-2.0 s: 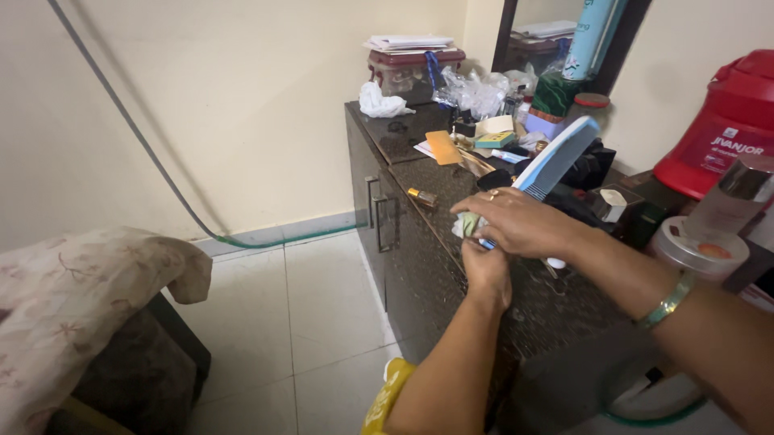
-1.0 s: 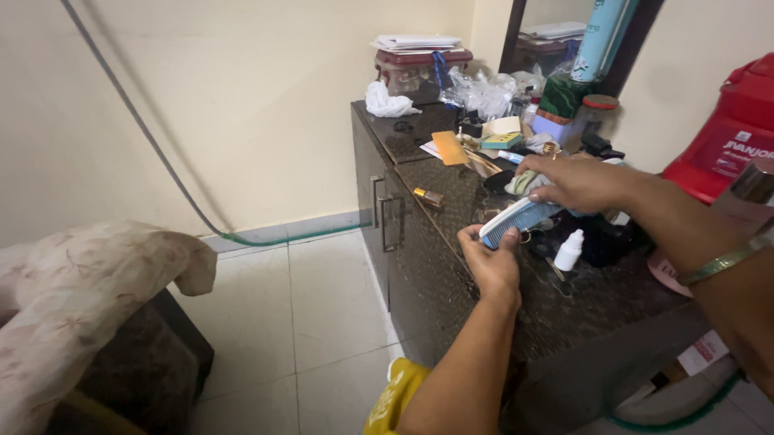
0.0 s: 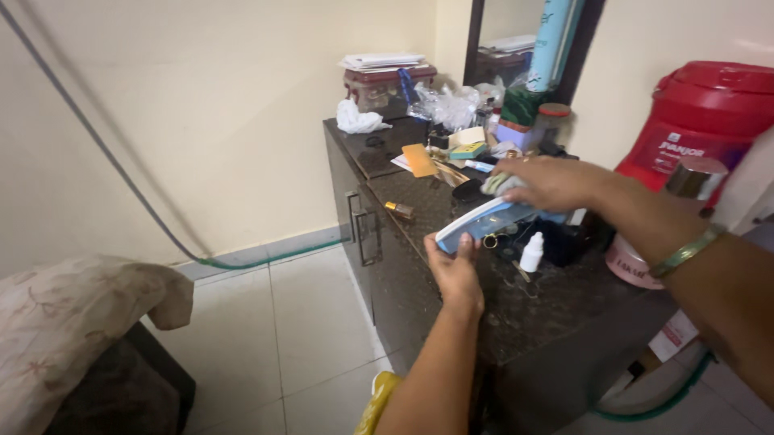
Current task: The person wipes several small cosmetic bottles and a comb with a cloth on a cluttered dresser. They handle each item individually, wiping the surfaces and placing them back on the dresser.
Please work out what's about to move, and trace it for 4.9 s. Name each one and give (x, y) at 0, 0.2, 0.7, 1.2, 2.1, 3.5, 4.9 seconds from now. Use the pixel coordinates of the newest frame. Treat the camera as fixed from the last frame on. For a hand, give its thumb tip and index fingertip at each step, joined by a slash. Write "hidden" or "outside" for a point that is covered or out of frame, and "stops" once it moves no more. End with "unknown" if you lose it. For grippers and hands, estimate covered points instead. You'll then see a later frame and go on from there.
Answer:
blue and white comb: (493, 217) (504, 213) (498, 212) (503, 211) (510, 175) (488, 177) (483, 174)
blue and white patterned cloth: (504, 186) (557, 171) (543, 174) (558, 173) (560, 97) (509, 139) (505, 179)
left hand: (467, 235)/(451, 234) (469, 233)/(452, 230) (465, 233)/(447, 228) (477, 230)/(458, 221) (482, 222)/(491, 223) (499, 230)/(497, 223) (498, 228)/(500, 214)
right hand: (507, 199)/(496, 175) (547, 182)/(541, 163) (534, 186)/(527, 163) (542, 183)/(538, 162) (564, 90)/(576, 83) (494, 153)/(501, 138) (484, 183)/(504, 165)

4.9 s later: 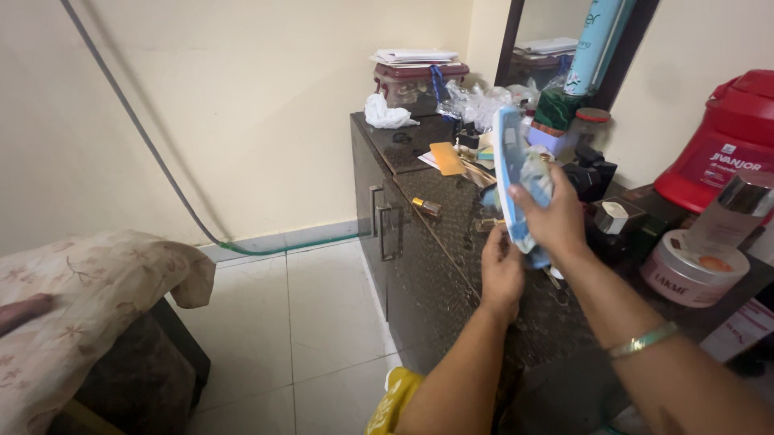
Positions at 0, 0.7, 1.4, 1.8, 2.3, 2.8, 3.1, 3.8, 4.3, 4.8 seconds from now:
blue and white comb: (512, 175) (472, 230) (465, 226) (460, 232) (467, 209) (474, 204) (472, 196) (471, 203) (465, 194) (486, 183)
blue and white patterned cloth: (536, 181) (511, 221) (501, 223) (508, 237) (517, 230) (523, 231) (493, 168) (522, 243) (524, 255) (521, 227)
left hand: (525, 231)/(526, 218) (472, 222)/(489, 215) (472, 223)/(485, 220) (457, 229)/(466, 222) (494, 230)/(493, 217) (499, 229)/(501, 219) (507, 233)/(509, 212) (489, 232)/(490, 219) (479, 226)/(484, 222) (492, 229)/(496, 219)
right hand: (514, 184)/(536, 167) (508, 234)/(510, 202) (498, 237)/(515, 215) (510, 258)/(518, 223) (519, 232)/(529, 215) (519, 236)/(530, 218) (472, 172)/(488, 156) (510, 248)/(528, 229) (509, 259)/(525, 242) (507, 235)/(528, 212)

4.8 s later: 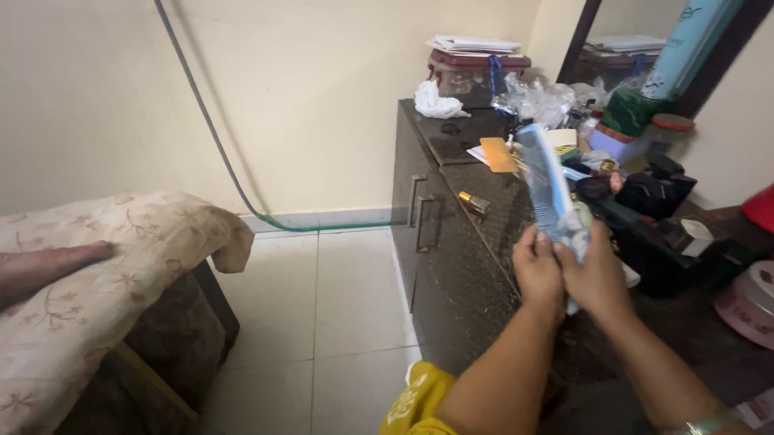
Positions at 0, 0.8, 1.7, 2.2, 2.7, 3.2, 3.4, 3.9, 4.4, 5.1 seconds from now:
blue and white comb: (545, 185) (581, 213) (532, 186) (546, 170) (528, 174) (520, 186) stops
blue and white patterned cloth: (578, 236) (626, 279) (648, 288) (618, 280) (629, 289) (659, 309) (661, 314) (681, 246) (590, 230) (601, 248)
small clear glass bottle with gold cap: hidden (560, 236) (560, 236) (560, 236) (560, 236) (560, 236) (560, 236) (583, 239) (572, 253) (569, 260)
left hand: (545, 234)/(551, 225) (578, 233)/(576, 235) (519, 200)/(516, 192) (546, 186)/(533, 177) (556, 214)/(539, 203) (547, 233)/(545, 225) (545, 226)/(542, 222) (584, 239)/(598, 240) (592, 258)/(595, 247) (597, 256)/(586, 252)
right hand: (561, 242)/(587, 221) (613, 258)/(642, 258) (617, 268)/(638, 264) (596, 280)/(630, 259) (606, 258)/(621, 259) (627, 273)/(645, 274) (633, 278)/(638, 278) (714, 210)/(709, 204) (589, 220)/(604, 207) (602, 224)/(600, 211)

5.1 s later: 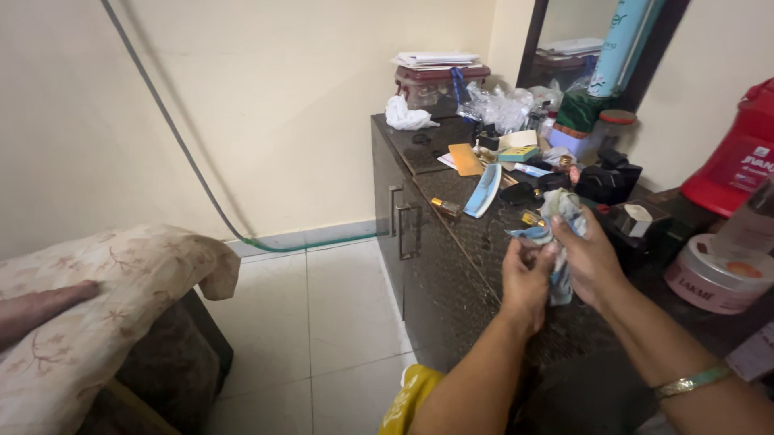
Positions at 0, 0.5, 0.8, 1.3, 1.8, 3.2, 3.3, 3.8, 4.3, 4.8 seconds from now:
blue and white patterned cloth: (559, 239) (560, 239) (558, 240) (565, 238) (558, 230) (561, 269) (566, 268) (568, 263) (566, 275) (559, 282)
small clear glass bottle with gold cap: (536, 254) (535, 254) (534, 255) (552, 245) (541, 243) (537, 248) (545, 249) (547, 251) (547, 255) (537, 245)
left hand: (556, 247)/(546, 244) (535, 237)/(545, 238) (562, 249)/(551, 233) (533, 238)/(550, 244) (535, 241)/(540, 240) (546, 242)/(541, 235) (560, 249)/(548, 238) (562, 249)/(553, 238) (567, 254)/(557, 241) (545, 243)/(536, 236)
right hand: (557, 217)/(555, 205) (557, 220)/(551, 211) (570, 209)/(559, 209) (571, 212)/(552, 217) (555, 225)/(558, 223) (569, 237)/(558, 251) (581, 232)/(567, 246) (582, 235)/(567, 249) (575, 233)/(561, 253) (568, 230)/(558, 253)

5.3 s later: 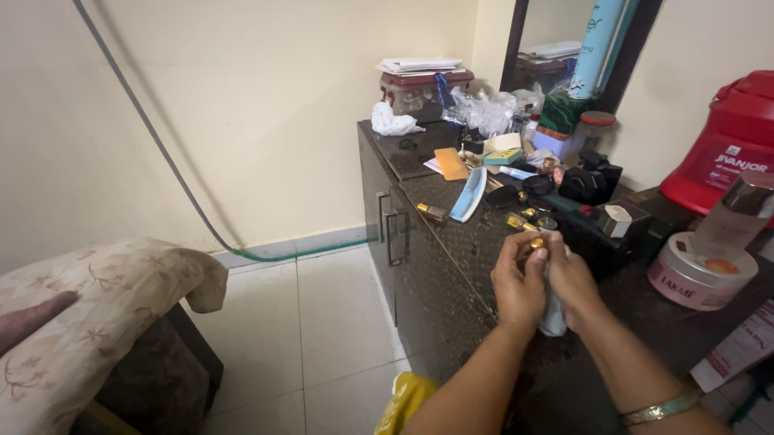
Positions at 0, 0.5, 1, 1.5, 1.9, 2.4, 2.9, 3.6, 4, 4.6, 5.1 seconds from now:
blue and white patterned cloth: (551, 304) (558, 303) (577, 251) (567, 243) (571, 245) (557, 238) (585, 278) (651, 275) (643, 276) (674, 186) (582, 169)
small clear glass bottle with gold cap: (536, 247) (534, 242) (555, 257) (545, 258) (548, 258) (536, 262) (546, 260) (588, 272) stops
left hand: (541, 251)/(537, 236) (538, 246)/(532, 230) (558, 267)/(551, 247) (554, 261)/(543, 253) (557, 257)/(556, 245) (546, 260)/(544, 248) (561, 259)/(554, 248) (537, 250)/(540, 235) (538, 253)/(541, 240) (554, 259)/(546, 250) (530, 227)/(526, 225)
right hand: (557, 234)/(534, 250) (553, 237)/(561, 264) (556, 223)/(570, 228) (557, 221)/(562, 227) (569, 224)/(576, 226) (559, 230)/(570, 211) (571, 235)/(588, 230) (606, 263)/(596, 244) (589, 266)/(598, 239) (635, 141)/(659, 147) (552, 155)/(540, 144)

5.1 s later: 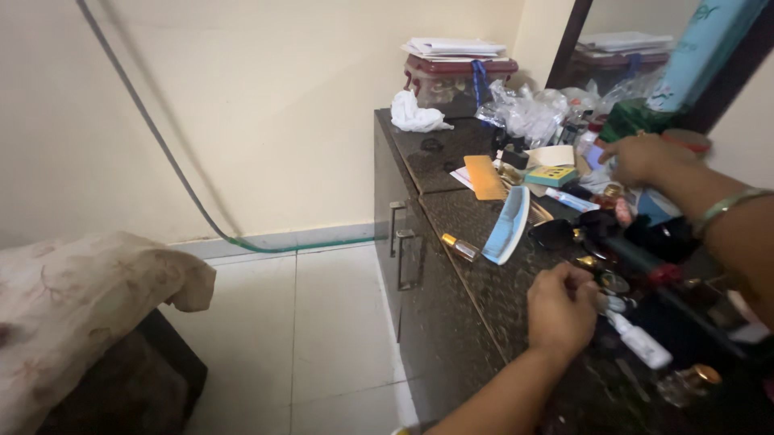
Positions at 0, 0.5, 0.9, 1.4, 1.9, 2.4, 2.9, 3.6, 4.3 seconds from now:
blue and white patterned cloth: (651, 199) (630, 218) (636, 205) (698, 247) (733, 381) (645, 372) (638, 350) (637, 364) (639, 365)
small amber perfume bottle with gold cap: (611, 195) (605, 203) (600, 210) (593, 221) (610, 315) (603, 313) (614, 304) (611, 332) (617, 313)
left hand: (589, 286)/(583, 281) (572, 259)/(570, 259) (575, 257)/(571, 255) (563, 256)/(543, 244) (604, 327)/(602, 302) (604, 318)/(625, 332) (600, 318)/(632, 322) (602, 325)/(639, 332) (615, 330)/(636, 330)
right hand: (613, 178)/(598, 162) (603, 216)/(594, 191) (600, 202)/(596, 171) (611, 227)/(597, 189) (634, 333)/(618, 293) (619, 305)/(618, 275) (666, 276)/(617, 283) (679, 286)/(634, 281) (703, 296)/(654, 280)

